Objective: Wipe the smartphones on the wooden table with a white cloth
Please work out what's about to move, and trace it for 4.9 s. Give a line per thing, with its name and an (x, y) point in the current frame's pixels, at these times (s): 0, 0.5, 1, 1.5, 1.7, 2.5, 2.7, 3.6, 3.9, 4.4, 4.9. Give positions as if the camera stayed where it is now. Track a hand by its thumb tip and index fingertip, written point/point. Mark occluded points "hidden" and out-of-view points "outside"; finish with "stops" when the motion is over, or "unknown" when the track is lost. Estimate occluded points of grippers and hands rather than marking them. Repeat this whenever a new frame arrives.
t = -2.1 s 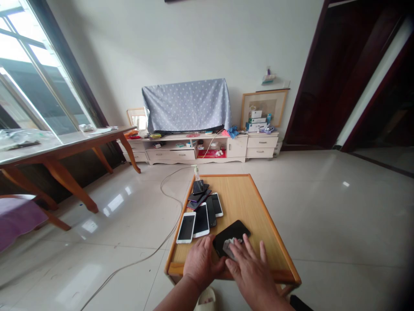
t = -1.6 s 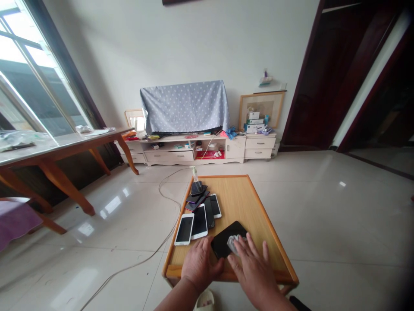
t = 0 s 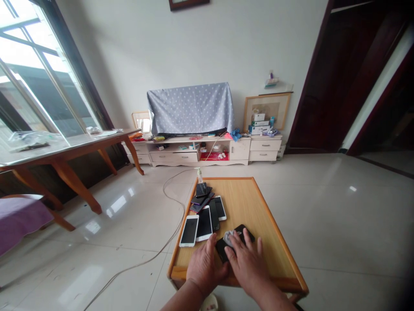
small white cloth: (230, 238) (226, 238) (224, 247) (228, 252) (244, 243) (229, 254) (244, 237) (224, 244) (224, 241) (230, 236) (232, 243)
right hand: (227, 249)/(229, 235) (226, 248)/(227, 235) (227, 258)/(225, 242) (229, 269)/(228, 250) (240, 259)/(241, 243) (229, 274)/(228, 253) (239, 252)/(241, 238) (223, 256)/(222, 241) (225, 252)/(224, 239) (230, 247)/(229, 235) (231, 257)/(230, 242)

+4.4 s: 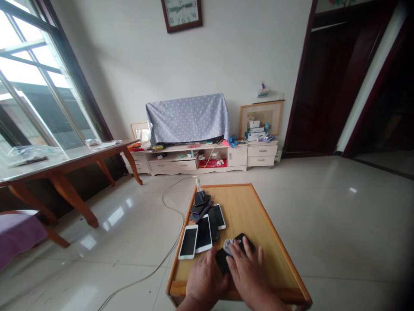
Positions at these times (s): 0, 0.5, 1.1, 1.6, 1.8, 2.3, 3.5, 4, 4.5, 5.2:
small white cloth: (229, 245) (231, 252) (231, 264) (230, 265) (245, 246) (235, 256) (232, 249) (235, 246) (230, 249) (225, 246)
right hand: (229, 258)/(229, 244) (230, 267)/(229, 252) (232, 284)/(229, 265) (231, 284)/(229, 264) (241, 261)/(243, 248) (240, 262)/(238, 249) (225, 267)/(225, 250) (227, 260)/(227, 250) (228, 262)/(223, 250) (227, 260)/(220, 247)

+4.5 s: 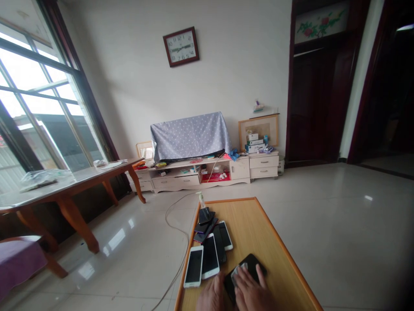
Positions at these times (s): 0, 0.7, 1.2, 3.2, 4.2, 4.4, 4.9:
small white cloth: (238, 272) (232, 269) (236, 269) (241, 281) (231, 277) (248, 258) (247, 257)
right hand: (237, 289)/(231, 274) (236, 286)/(227, 270) (235, 286)/(228, 271) (237, 297)/(234, 282) (230, 297)/(223, 283) (244, 271)/(242, 259) (243, 270)/(242, 258)

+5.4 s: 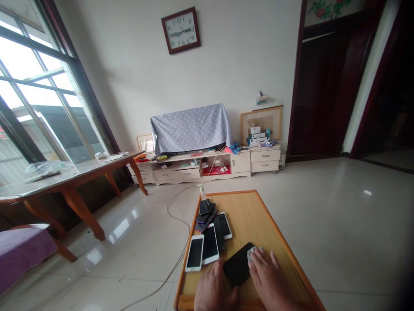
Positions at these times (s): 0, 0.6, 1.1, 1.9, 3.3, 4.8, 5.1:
small white cloth: (251, 254) (247, 267) (241, 266) (245, 244) (249, 247) (252, 254) (236, 259)
right hand: (247, 267)/(245, 255) (243, 285)/(240, 271) (237, 285)/(234, 270) (239, 258)/(237, 248) (246, 258)/(242, 247) (247, 267)/(245, 256) (235, 273)/(230, 260)

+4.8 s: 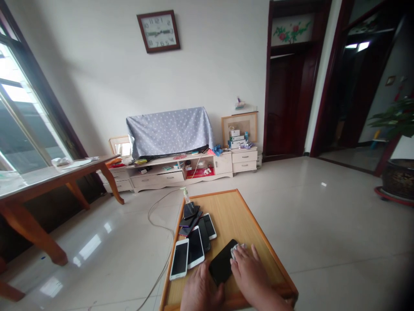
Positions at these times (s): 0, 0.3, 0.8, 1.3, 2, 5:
black smartphone: (225, 261) (227, 259) (225, 262) (225, 262) (226, 265) (236, 258)
small white cloth: (235, 251) (221, 258) (226, 244) (230, 257) (237, 246) hidden
left hand: (217, 287)/(211, 263) (215, 286)/(211, 264) (217, 287)/(212, 264) (216, 289)/(211, 266) (216, 293)/(214, 267) (233, 279)/(224, 252)
right hand: (231, 263)/(229, 254) (220, 271)/(215, 260) (225, 257)/(220, 247) (232, 267)/(226, 264) (239, 245)/(236, 246) unknown

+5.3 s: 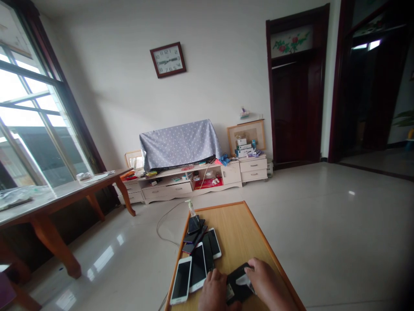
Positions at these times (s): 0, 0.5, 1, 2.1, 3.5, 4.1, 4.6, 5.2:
black smartphone: (239, 283) (237, 279) (232, 286) (233, 289) (228, 287) stops
small white cloth: (245, 282) (241, 287) (240, 305) (250, 273) (236, 278) (233, 275) (234, 273) (235, 272)
left hand: (237, 308)/(230, 284) (243, 304)/(234, 274) (238, 304)/(235, 306) (217, 310)/(216, 291) outside/(215, 292) outside/(212, 287) outside/(211, 284) outside/(210, 283)
right hand: (247, 268)/(247, 269) (242, 269)/(245, 277) (239, 304)/(238, 297) (251, 267)/(251, 264) (245, 275)/(239, 261) (228, 297)/(231, 274) (229, 295)/(232, 270) (230, 289)/(231, 273)

